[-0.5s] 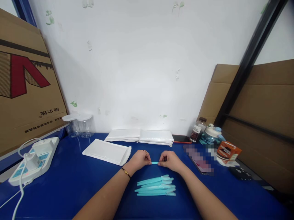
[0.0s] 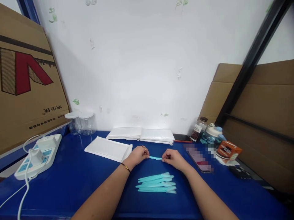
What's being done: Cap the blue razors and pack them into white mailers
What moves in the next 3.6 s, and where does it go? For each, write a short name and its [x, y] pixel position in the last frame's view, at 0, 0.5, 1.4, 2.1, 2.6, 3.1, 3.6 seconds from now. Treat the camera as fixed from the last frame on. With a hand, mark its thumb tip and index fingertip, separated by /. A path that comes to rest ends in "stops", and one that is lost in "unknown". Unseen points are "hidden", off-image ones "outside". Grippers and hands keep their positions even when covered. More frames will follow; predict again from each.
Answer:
light blue razor: [153, 158] [147, 152] stops
light blue razor: [154, 177] [154, 177] [153, 156] [151, 155] stops
light blue razor: hidden hidden [155, 170] [155, 163] [146, 160] [136, 156] hidden
light blue razor: hidden hidden [157, 180] [157, 180] [157, 180] [156, 168] [145, 156]
clear razor cap: [165, 159] hidden hidden [167, 149] stops
clear razor cap: hidden hidden hidden [163, 165] [165, 158] stops
clear razor cap: hidden hidden hidden hidden hidden [162, 169] [169, 156]
left hand: [148, 156]/[149, 157] [157, 172]/[155, 167] [150, 156]/[150, 158] [152, 164]/[151, 163] [156, 170]/[152, 164] [154, 168]/[153, 166] [146, 158]/[144, 154]
right hand: [163, 159]/[163, 159] [166, 173]/[165, 168] [160, 158]/[160, 161] [161, 166]/[165, 167] [166, 172]/[166, 169] [161, 170]/[162, 169] [169, 159]/[171, 157]

